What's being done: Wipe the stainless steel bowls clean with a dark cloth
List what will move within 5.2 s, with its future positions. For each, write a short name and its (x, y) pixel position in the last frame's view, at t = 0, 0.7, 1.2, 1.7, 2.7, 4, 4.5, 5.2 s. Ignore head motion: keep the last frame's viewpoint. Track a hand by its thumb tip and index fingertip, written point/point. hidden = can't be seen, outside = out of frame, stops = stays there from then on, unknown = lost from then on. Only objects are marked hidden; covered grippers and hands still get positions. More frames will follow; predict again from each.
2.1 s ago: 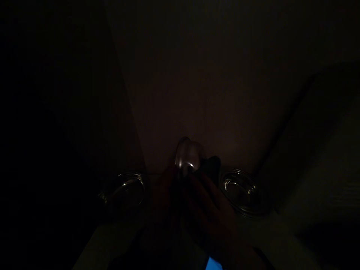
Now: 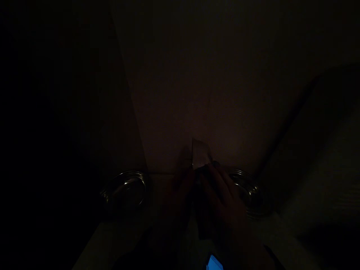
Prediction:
dark cloth: (202, 195) (202, 195) (201, 195) (199, 178) (198, 182) (202, 177) (203, 182) (202, 184)
right hand: (202, 198)/(197, 177) (202, 197)/(198, 177) (202, 200)/(196, 179) (193, 209)/(183, 193) (197, 204)/(189, 185) (194, 205)/(184, 188) (201, 197)/(195, 178) (200, 197)/(195, 179)

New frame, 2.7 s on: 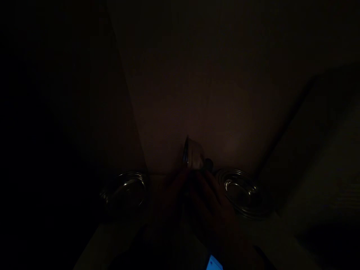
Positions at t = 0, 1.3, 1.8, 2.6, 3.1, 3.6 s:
stainless steel bowl: (193, 161) hidden (198, 163) (196, 161) (206, 162) (194, 159)
dark cloth: (196, 182) (199, 177) (200, 182) (200, 184) (207, 191) (200, 181)
right hand: (194, 204)/(187, 185) (191, 204)/(182, 188) (198, 197)/(192, 178) (198, 197)/(192, 180) (206, 191)/(204, 169) (195, 202)/(192, 183)

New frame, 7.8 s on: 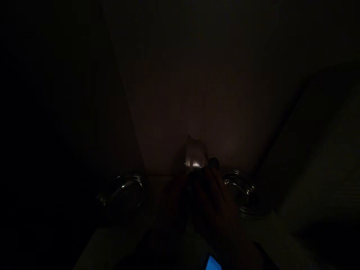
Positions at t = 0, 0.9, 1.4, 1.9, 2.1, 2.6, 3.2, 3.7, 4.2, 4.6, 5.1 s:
stainless steel bowl: (196, 161) (200, 164) (200, 166) (200, 164) (199, 164) (198, 165) (200, 164) (206, 163) stops
dark cloth: (199, 181) (205, 192) (205, 193) (199, 179) (201, 180) (201, 178) (202, 181) (207, 184) (210, 189) (208, 185) (210, 179)
left hand: (179, 167)/(187, 164) (195, 177)/(198, 171) (197, 177)/(200, 173) unknown
right hand: (197, 202)/(190, 183) (203, 195)/(206, 169) (203, 194)/(202, 167) (193, 204)/(189, 181) (198, 197)/(195, 175) (192, 202)/(190, 182) (195, 202)/(193, 182) (202, 197)/(199, 177) (209, 191)/(208, 166) (204, 195)/(205, 169) (202, 193)/(203, 169)

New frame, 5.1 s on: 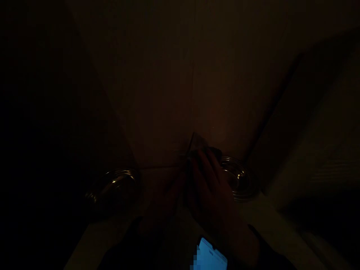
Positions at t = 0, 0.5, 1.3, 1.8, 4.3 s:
stainless steel bowl: (197, 152) (202, 171) (200, 175) (195, 181) (183, 153)
dark cloth: (199, 167) (212, 169) (218, 160) (208, 154) (201, 169)
left hand: (190, 171)/(195, 161) (197, 178)/(201, 168) (187, 170)/(194, 167) (185, 170)/(192, 167) (156, 152)/(169, 148)
right hand: (193, 181)/(192, 157) (215, 156)/(209, 143) (219, 153)/(210, 144) (211, 162)/(205, 149) (191, 195)/(186, 171)

